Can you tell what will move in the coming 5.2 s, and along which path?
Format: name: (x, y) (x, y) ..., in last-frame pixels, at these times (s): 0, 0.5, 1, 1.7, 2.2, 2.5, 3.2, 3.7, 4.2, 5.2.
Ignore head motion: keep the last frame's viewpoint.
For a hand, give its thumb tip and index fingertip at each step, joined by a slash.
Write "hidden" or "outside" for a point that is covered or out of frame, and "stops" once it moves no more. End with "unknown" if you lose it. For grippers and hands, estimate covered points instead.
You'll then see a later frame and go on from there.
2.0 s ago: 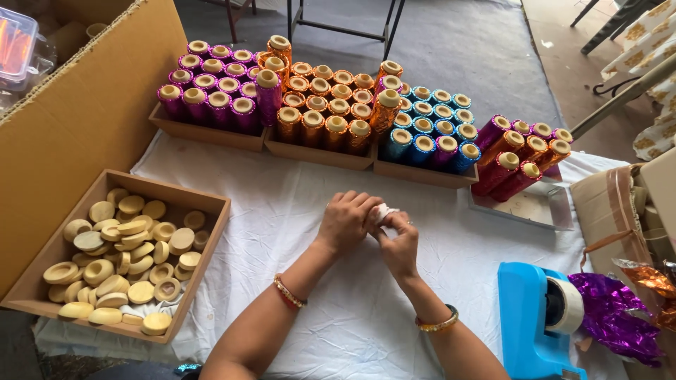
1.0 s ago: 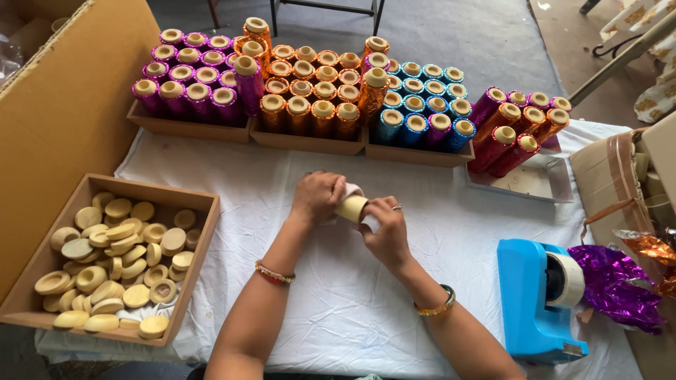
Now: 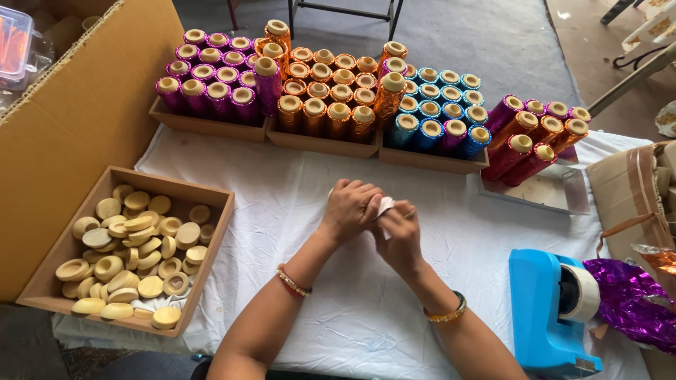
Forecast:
small white cloth: (382, 205) (384, 202) (361, 192) (361, 197) (353, 194) (337, 203) (334, 198) (322, 191) (357, 189) (295, 172)
left hand: (380, 197)/(378, 200) (379, 195)/(374, 196) (358, 182)/(360, 178) (360, 185)/(355, 192) (356, 180)/(351, 193) (386, 201)/(380, 204) (381, 197)/(381, 202) (365, 188)/(362, 191) (358, 178)/(354, 190) (255, 157)/(278, 151)

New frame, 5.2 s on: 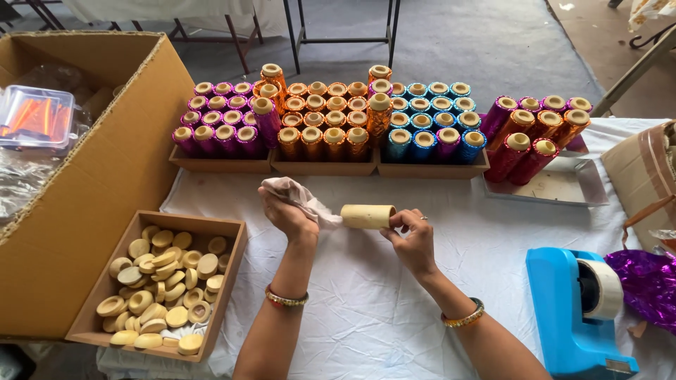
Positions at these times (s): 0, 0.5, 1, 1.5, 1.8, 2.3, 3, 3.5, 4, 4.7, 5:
pale hollow wooden tube: (369, 216) (366, 219) (369, 219) (361, 219) (366, 218) (363, 223) (368, 219) (371, 222) (369, 227) (365, 234) (393, 211)
small white cloth: (299, 198) (350, 195) (359, 202) (369, 209) (362, 217) (355, 209) (364, 211) (368, 213) (376, 222) (376, 262) (349, 208)
left hand: (262, 189)/(281, 181) (317, 176)/(330, 176) (373, 201)/(372, 209) (384, 212)/(389, 193) (370, 213)/(369, 209) (357, 201)/(358, 213) (364, 202)/(363, 209) (369, 201)/(367, 213) (375, 208)/(379, 217) (371, 213)/(385, 213) (334, 196)/(356, 196)
right hand: (381, 228)/(390, 227) (379, 232)/(387, 231) (379, 236)/(384, 234) (383, 232)/(386, 228) (377, 234)/(385, 229) (379, 235)/(381, 232) (379, 235)/(385, 227) (383, 236)/(382, 234) (379, 238)/(378, 237) (364, 244)/(368, 227) (388, 223)/(391, 196)

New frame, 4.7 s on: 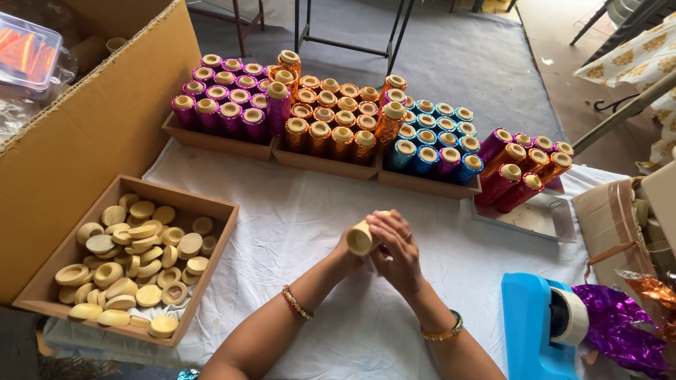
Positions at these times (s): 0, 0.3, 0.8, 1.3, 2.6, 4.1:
pale hollow wooden tube: (368, 233) (397, 215) (385, 221) (380, 231) (373, 239) (378, 231)
small white cloth: (367, 264) (349, 206) (365, 207) (365, 214) (350, 212) (366, 201)
left hand: (369, 215)/(382, 216) (336, 192)/(358, 195) (351, 197)/(359, 197) (375, 209)/(372, 202) (358, 200)/(362, 204) (362, 201)/(364, 199)
right hand: (364, 243)/(374, 227) (389, 226)/(399, 200) (378, 233)/(384, 205) (371, 240)/(377, 214) (375, 238)/(364, 220) (370, 238)/(374, 209)

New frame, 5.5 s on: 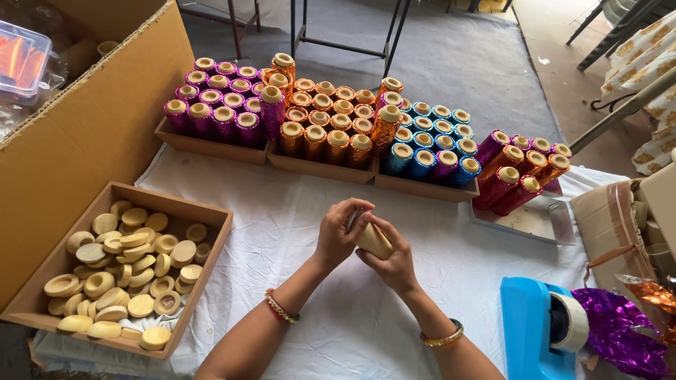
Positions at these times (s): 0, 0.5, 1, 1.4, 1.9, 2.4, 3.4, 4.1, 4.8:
pale hollow wooden tube: (371, 237) (360, 248) (357, 249) (362, 255) (363, 254) (363, 253) (372, 243) (376, 225) (373, 236)
small white cloth: (354, 218) (346, 219) (346, 219) (344, 220) (343, 220) (348, 218) (371, 215) (361, 200) (383, 223)
left hand: (368, 210)/(366, 207) (360, 207)/(360, 216) (355, 206)/(358, 217) (356, 207)/(360, 219) (357, 208)/(359, 219) (353, 203)/(359, 214) (362, 205)/(374, 222) (340, 197)/(354, 202) (391, 245)/(395, 234)
right hand: (358, 251)/(369, 218) (349, 263)/(362, 220) (349, 266)/(360, 222) (361, 257)/(353, 229) (361, 257)/(355, 229) (359, 255)/(357, 223) (367, 250)/(382, 228) (380, 239)/(403, 216) (372, 253)/(370, 245)

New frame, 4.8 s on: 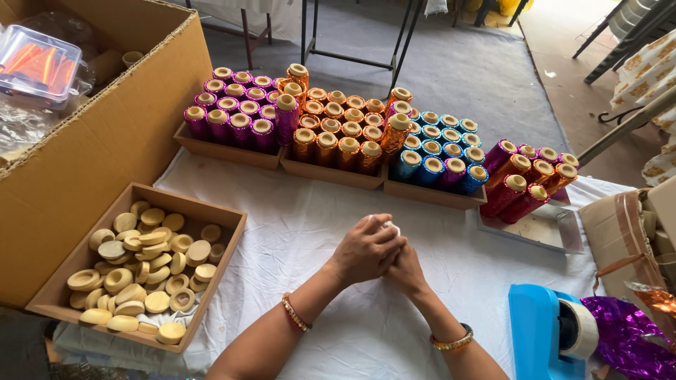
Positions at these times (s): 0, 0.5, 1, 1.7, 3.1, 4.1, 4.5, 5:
pale hollow wooden tube: (379, 240) (377, 247) (383, 246) (392, 246) (385, 234) (371, 246) (376, 244) (389, 240)
small white cloth: (389, 227) (379, 223) (398, 217) (397, 214) (367, 211) (351, 213) (350, 214) (375, 203)
left hand: (397, 248)/(401, 238) (376, 212)/(390, 221) (402, 247)/(411, 231) (394, 229)/(399, 218) (353, 208)/(362, 207) (364, 208)/(363, 203) (361, 206)/(362, 206) (364, 216)/(371, 207)
right hand: (378, 257)/(376, 250) (372, 259)/(379, 233) (381, 246)/(385, 233) (374, 247)/(387, 234) (380, 246)/(398, 222) (364, 253)/(374, 226) (377, 246)/(367, 230) (398, 237)/(380, 226)

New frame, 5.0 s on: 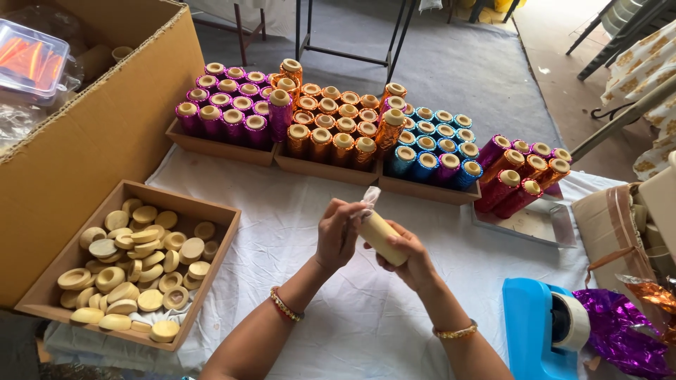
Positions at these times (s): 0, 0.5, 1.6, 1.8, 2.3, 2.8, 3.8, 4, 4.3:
small white cloth: (367, 202) (357, 215) (359, 220) (357, 217) (361, 221) (358, 217) (369, 226) (360, 227) (375, 238)
left hand: (356, 214)/(363, 205) (363, 209)/(366, 201) (377, 228)/(372, 192) (373, 218)/(368, 198) (377, 227)/(375, 206) (376, 230)/(373, 200) (369, 213)/(380, 218) (361, 211)/(363, 227) (370, 217)/(373, 219)
right hand: (391, 235)/(372, 224) (369, 253)/(377, 220) (383, 249)/(383, 218) (374, 252)/(375, 223) (380, 252)/(386, 219) (382, 245)/(383, 224) (374, 247)/(384, 242) (368, 248)/(380, 240) (362, 249)/(371, 245)

